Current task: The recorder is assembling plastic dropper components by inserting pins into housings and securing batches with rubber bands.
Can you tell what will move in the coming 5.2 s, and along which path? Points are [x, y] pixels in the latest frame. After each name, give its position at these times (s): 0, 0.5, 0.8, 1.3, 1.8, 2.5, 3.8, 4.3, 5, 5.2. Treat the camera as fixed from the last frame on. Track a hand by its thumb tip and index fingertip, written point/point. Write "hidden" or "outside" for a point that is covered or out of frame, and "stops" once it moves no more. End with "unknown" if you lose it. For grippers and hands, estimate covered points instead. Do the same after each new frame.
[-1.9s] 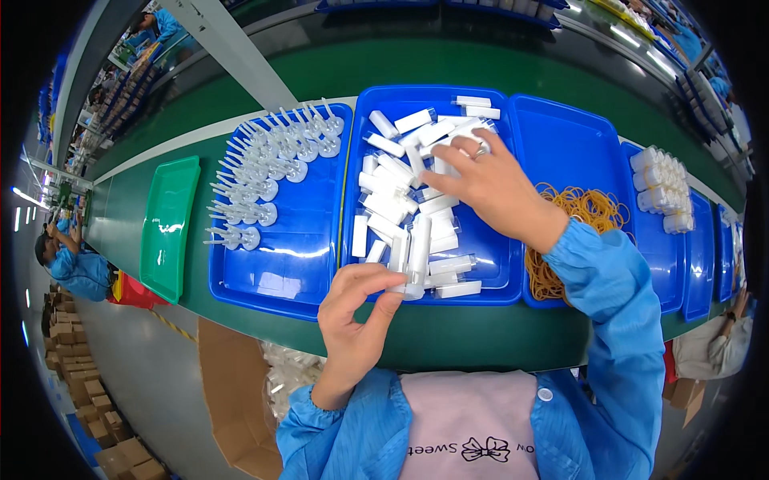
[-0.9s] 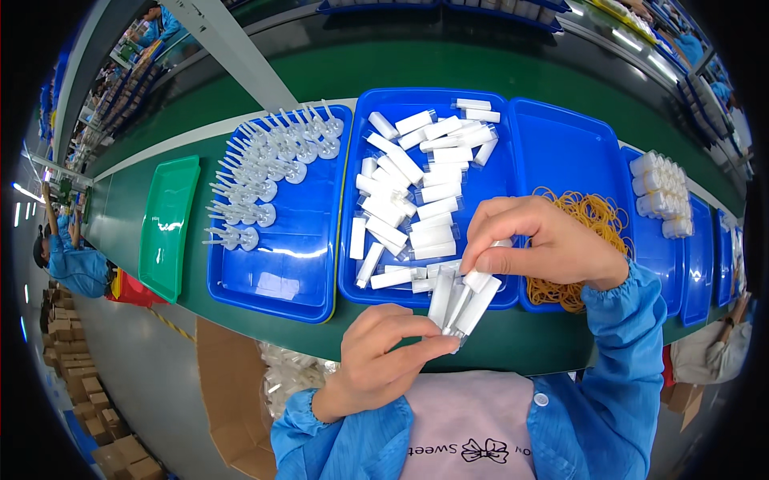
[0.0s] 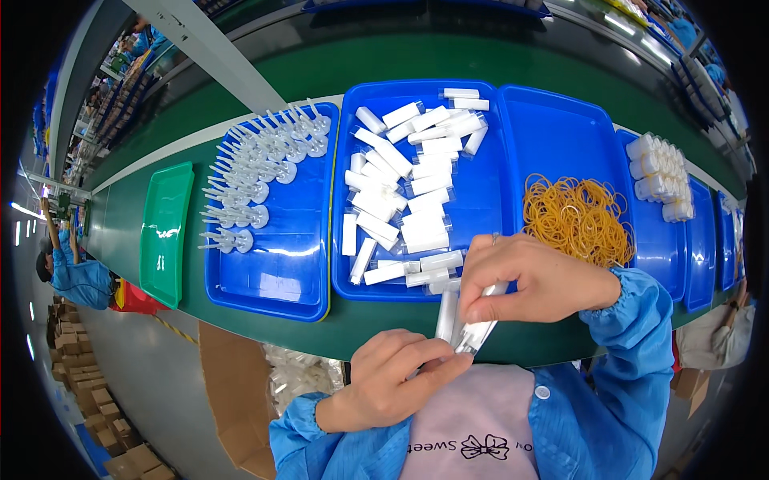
clear pronged base with white tubes: [463, 324] [479, 372] [493, 338] [464, 309] [459, 250] [464, 241] [414, 229] [421, 252] [476, 265] [426, 276]
yellow rubber band: hidden hidden [546, 183] [558, 182] [525, 258] [519, 252] [487, 260] [504, 273] [509, 294] [496, 283]
left hand: [443, 365]/[465, 357] [470, 387]/[479, 291] [489, 360]/[514, 314] [454, 298]/[488, 280] [504, 279]/[488, 243] [510, 261]/[487, 226] [467, 247]/[445, 215] [471, 283]/[463, 232] [496, 291]/[486, 264] [438, 276]/[463, 278]
right hand: [471, 318]/[469, 317] [470, 360]/[465, 347] [551, 191]/[551, 183] [564, 178]/[564, 176] [559, 235]/[569, 229] [518, 266]/[521, 237] [537, 252]/[516, 282] [610, 206]/[529, 211] [472, 366]/[456, 337] [523, 322]/[533, 307]

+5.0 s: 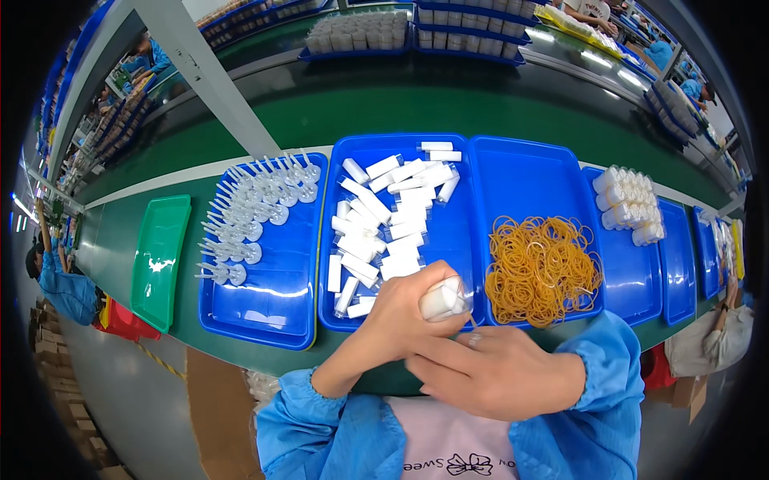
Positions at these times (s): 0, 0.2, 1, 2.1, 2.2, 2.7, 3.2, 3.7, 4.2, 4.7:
clear pronged base with white tubes: [443, 299] [399, 306] [437, 325] [460, 310] [462, 305] [456, 320] [584, 271] [638, 232] stops
clear pronged plastic base: [236, 275] [236, 275] [236, 275] [236, 275] [236, 275] [236, 275] [236, 275] [219, 277] [209, 277] [171, 289]
yellow rubber band: [472, 320] [459, 311] [464, 342] [455, 308] [454, 302] hidden hidden hidden hidden hidden
left hand: [463, 319]/[453, 297] [406, 305]/[430, 308] [391, 292]/[456, 278] [465, 324]/[447, 249] [466, 324]/[450, 251] [456, 309]/[439, 250] [354, 297]/[381, 262] [223, 276]/[213, 266] [215, 280]/[204, 272] [169, 294]/[167, 283]
right hand: [442, 384]/[426, 357] [488, 345]/[496, 331] [494, 343]/[475, 287] [457, 335]/[466, 293] [458, 336]/[467, 290] [451, 340]/[466, 290] [581, 287]/[600, 250] [638, 233]/[652, 225] [634, 232]/[646, 229] [644, 222]/[655, 212]

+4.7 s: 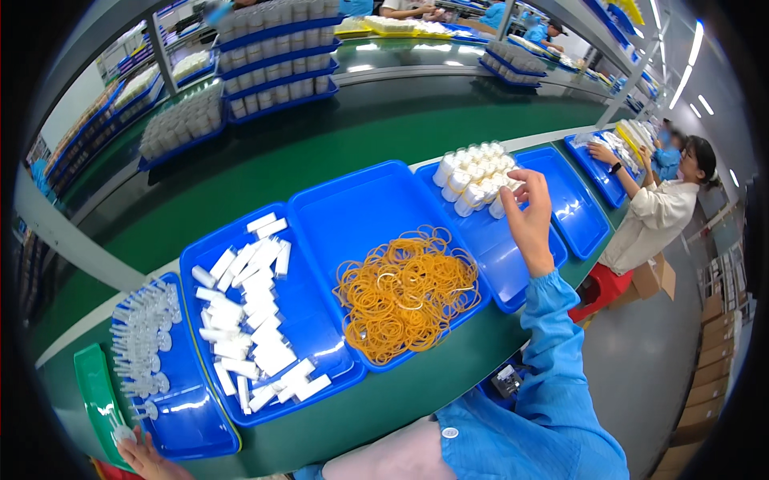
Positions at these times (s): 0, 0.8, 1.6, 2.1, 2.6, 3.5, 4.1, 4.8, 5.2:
clear pronged plastic base: [121, 432] [193, 413] [286, 422] [300, 414] [272, 399] [281, 395] [235, 394] [256, 391] [259, 391]
white plastic tube housing: hidden [289, 266] [324, 347] [320, 387] [281, 370] [309, 372] hidden hidden hidden
white plastic tube housing: [282, 258] [282, 258] [282, 258] [282, 258] [290, 284] [279, 354] [238, 373] [266, 372] [267, 372]
white plastic tube housing: hidden hidden hidden hidden hidden [238, 330] [247, 325] [256, 320] [259, 336]
left hand: [122, 436]/[117, 427] [193, 422]/[196, 414] [295, 423]/[296, 411] [316, 418]/[304, 402] [292, 409]/[276, 396] [301, 408]/[295, 396] [253, 401]/[238, 390] [275, 399]/[271, 389] [278, 402]/[275, 389]
right hand: [504, 193]/[512, 179] [307, 260]/[297, 253] [333, 329]/[322, 336] [327, 369]/[318, 371] [297, 281]/[285, 274] [281, 343]/[272, 321] [256, 319]/[254, 312] [243, 301]/[240, 296] [247, 316]/[242, 309]

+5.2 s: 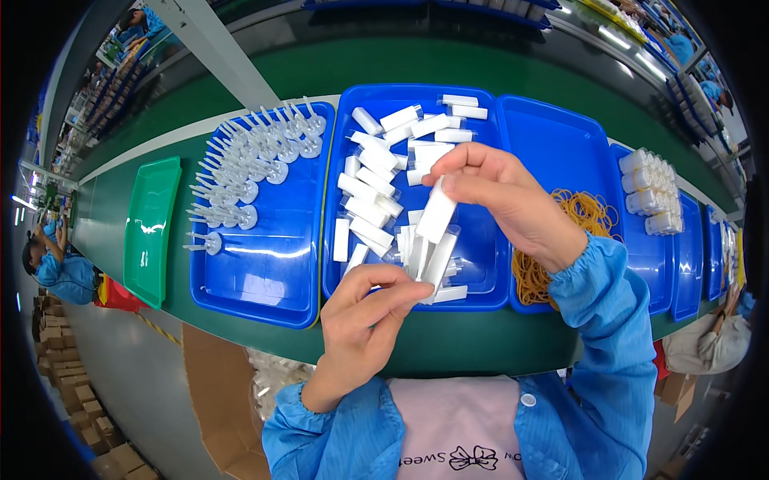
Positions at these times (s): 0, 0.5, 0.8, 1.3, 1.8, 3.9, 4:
clear pronged plastic base: [423, 278] [417, 298] [411, 293] [376, 265] [438, 288] [440, 322] [448, 330]
white plastic tube housing: [437, 211] [440, 241] [428, 263] [388, 235] hidden hidden hidden
white plastic tube housing: [419, 175] [419, 175] [419, 175] [430, 191] [459, 223] hidden hidden
left hand: [411, 297]/[426, 281] [407, 303]/[404, 279] [407, 294]/[385, 264] [368, 276]/[364, 260] [420, 312]/[436, 300] [468, 365]/[475, 326] [466, 382]/[477, 343]
right hand: [445, 182]/[433, 172] [446, 214]/[433, 199] [439, 236]/[420, 224] [451, 197]/[445, 186] [470, 199]/[452, 208] [551, 239]/[539, 257] [563, 218]/[548, 243]

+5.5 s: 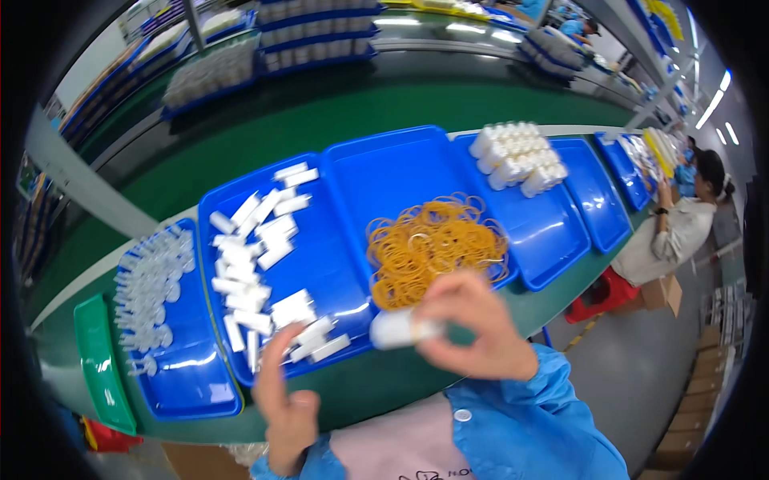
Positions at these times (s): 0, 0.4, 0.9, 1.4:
clear pronged plastic base: [404, 329] [538, 187] [531, 186] [500, 205]
clear pronged plastic base: [147, 366] [144, 361] [137, 361] [127, 373]
left hand: [311, 382]/[289, 328] [156, 369]/[144, 358] [136, 369]/[129, 364] [128, 393]/[122, 373]
right hand: [432, 337]/[424, 312] [540, 197]/[552, 177] [532, 190]/[538, 171] [373, 287]/[357, 277]

